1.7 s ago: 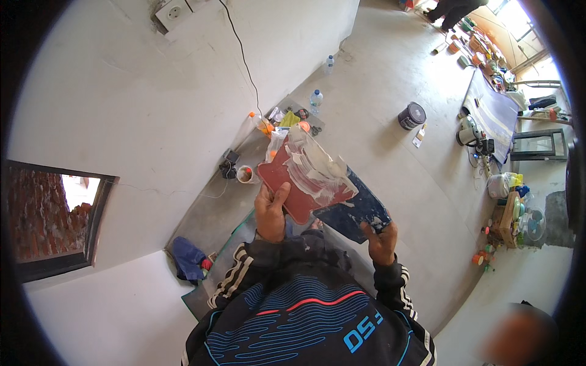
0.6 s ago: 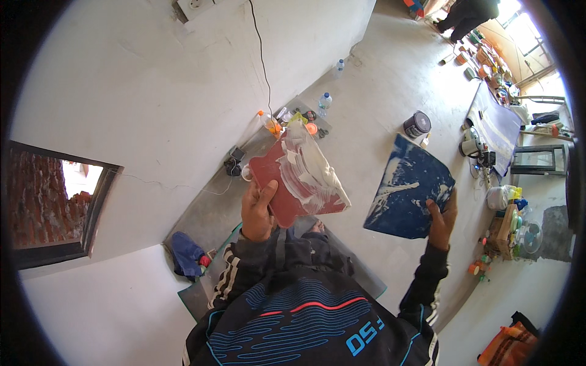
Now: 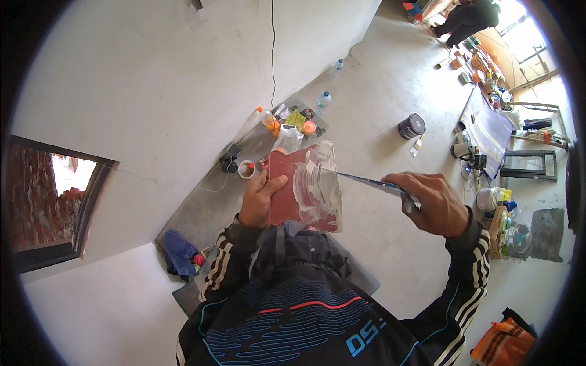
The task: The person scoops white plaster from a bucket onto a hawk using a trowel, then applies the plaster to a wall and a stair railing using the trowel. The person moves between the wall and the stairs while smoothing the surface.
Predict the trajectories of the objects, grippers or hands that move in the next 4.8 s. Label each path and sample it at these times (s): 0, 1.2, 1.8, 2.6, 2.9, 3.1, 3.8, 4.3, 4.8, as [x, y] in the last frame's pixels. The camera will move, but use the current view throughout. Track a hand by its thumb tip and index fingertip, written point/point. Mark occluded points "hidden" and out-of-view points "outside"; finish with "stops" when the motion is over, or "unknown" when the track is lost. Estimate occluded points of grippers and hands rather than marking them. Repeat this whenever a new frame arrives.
red plaster scraper: [304, 187] [312, 180] [318, 187] [314, 173] [248, 203] [205, 227] [140, 215] [137, 220] [136, 215]
blue plaster scraper: [377, 186] [375, 203] [363, 222] [404, 207] [380, 177] [355, 165] [209, 131] [183, 34] [185, 50]
left hand: [282, 178]/[291, 169] [294, 173]/[301, 168] [305, 179]/[306, 176] [294, 179]/[294, 170] [234, 222]/[233, 210] [196, 247]/[195, 236] [131, 228]/[135, 217] [127, 232]/[130, 220] [127, 228]/[130, 215]
right hand: [410, 198]/[388, 177] [394, 224]/[392, 193] [377, 243]/[379, 215] [427, 209]/[419, 187] [402, 183]/[389, 171] [378, 174]/[368, 159] [221, 141]/[228, 125] [176, 64]/[178, 39] [185, 76]/[185, 51]

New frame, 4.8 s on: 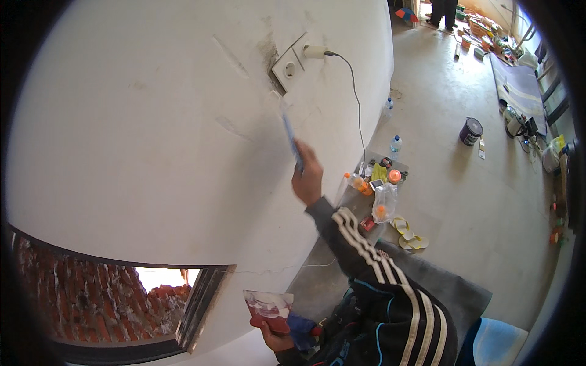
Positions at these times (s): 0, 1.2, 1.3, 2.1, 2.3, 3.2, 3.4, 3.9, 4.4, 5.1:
blue plaster scraper: [292, 140] [289, 130] [279, 141] [259, 163] [260, 179] [310, 160] [312, 132] [274, 189] [266, 150] [276, 130]
left hand: [262, 324]/[260, 311] [263, 326]/[263, 314] [262, 328]/[262, 316] [261, 328]/[259, 317] [261, 322]/[260, 312] [264, 324]/[263, 312] [262, 324]/[261, 313] [259, 323]/[258, 310] [261, 333]/[262, 323] [270, 326]/[269, 315]
right hand: [300, 167]/[295, 141] [294, 161]/[290, 135] [283, 173]/[276, 148] [263, 193]/[253, 164] [281, 202]/[270, 178] [312, 180]/[314, 157] [315, 153]/[315, 131] [288, 206]/[279, 183] [269, 181]/[259, 155] [296, 150]/[273, 138]

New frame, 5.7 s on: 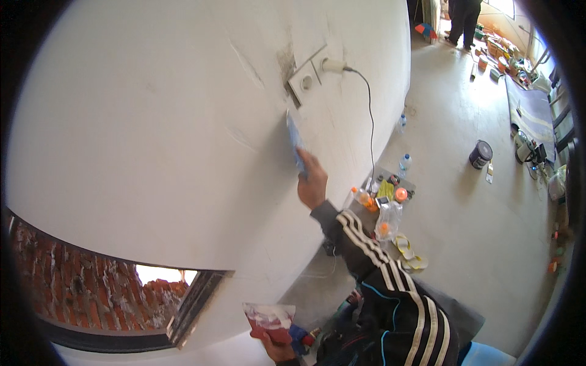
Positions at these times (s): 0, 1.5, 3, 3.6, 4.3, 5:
red plaster scraper: [269, 321] [263, 316] [253, 323] [246, 329] [251, 334] [247, 338]
blue plaster scraper: [296, 143] [300, 172] [231, 193] [229, 210] [270, 212] [235, 191]
left hand: [262, 335]/[261, 319] [255, 330]/[254, 319] [247, 336]/[244, 327] [243, 342]/[240, 330] [247, 348]/[247, 337] [242, 352]/[242, 341]
right hand: [306, 174]/[300, 149] [308, 200]/[308, 177] [244, 226]/[233, 199] [250, 240]/[229, 216] [290, 231]/[266, 219] [235, 225]/[228, 196]

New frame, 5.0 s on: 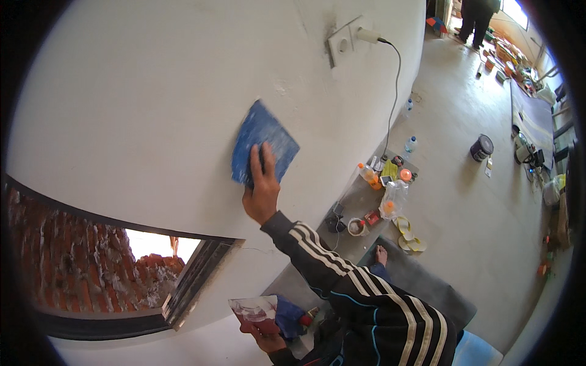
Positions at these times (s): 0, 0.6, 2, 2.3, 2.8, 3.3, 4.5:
red plaster scraper: [255, 314] [259, 301] [256, 299] [258, 318] [256, 313] [251, 313] hidden
blue plaster scraper: [262, 145] [307, 101] [316, 78] [285, 79] [275, 186] [252, 167] [277, 93]
left hand: [249, 330]/[248, 318] [250, 315]/[248, 301] [251, 315]/[249, 304] [253, 333]/[249, 323] [251, 329]/[245, 314] [248, 328]/[240, 313] unknown
right hand: [256, 182]/[256, 148] [313, 140]/[310, 106] [324, 114]/[321, 76] [299, 119]/[286, 78] [297, 212]/[280, 184] [263, 202]/[248, 172] [296, 137]/[284, 97]

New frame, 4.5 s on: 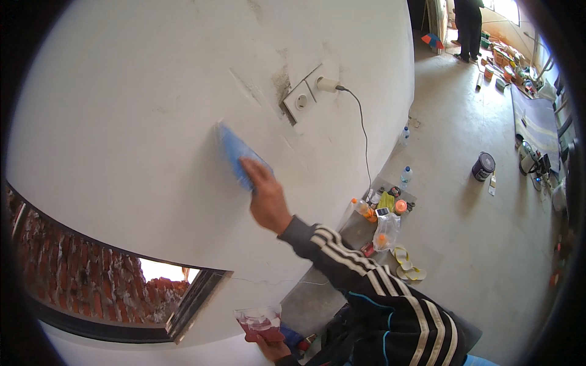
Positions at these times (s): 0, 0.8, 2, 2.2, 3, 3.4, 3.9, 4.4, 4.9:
red plaster scraper: hidden [255, 305] [259, 315] [256, 320] [258, 327] [270, 329] [291, 333] [332, 302] [393, 270]
blue plaster scraper: [242, 156] [219, 193] [264, 57] [217, 88] [217, 61] [263, 131] [309, 216] [419, 261] [468, 282]
right hand: [261, 191]/[245, 161] [252, 216]/[224, 190] [269, 62]/[263, 33] [238, 122]/[221, 91] [262, 68]/[218, 66] [291, 148]/[257, 150] [330, 228]/[314, 216] [438, 259]/[431, 256] [482, 285]/[482, 274]

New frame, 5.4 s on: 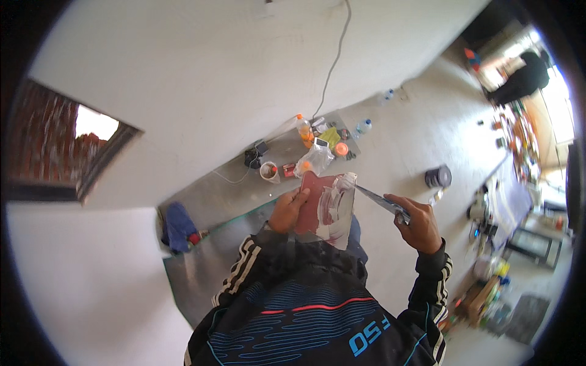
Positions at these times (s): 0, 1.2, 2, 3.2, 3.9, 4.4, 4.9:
red plaster scraper: [326, 207] [385, 177] [331, 196] [339, 149] [415, 113] [468, 81] [509, 124]
blue plaster scraper: [383, 202] [419, 162] [376, 205] [440, 238] [468, 158] [487, 140] [512, 144]
left hand: [307, 189]/[313, 194] [372, 180]/[373, 183] [312, 199]/[314, 199] [330, 146]/[325, 145] [411, 101]/[406, 105] [466, 77]/[464, 80] [507, 117]/[505, 123]
right hand: [400, 218]/[389, 198] [437, 163]/[424, 157] [404, 205]/[389, 199] [443, 252]/[442, 251] [472, 166]/[471, 166] [490, 148]/[489, 148] [510, 140]/[511, 145]

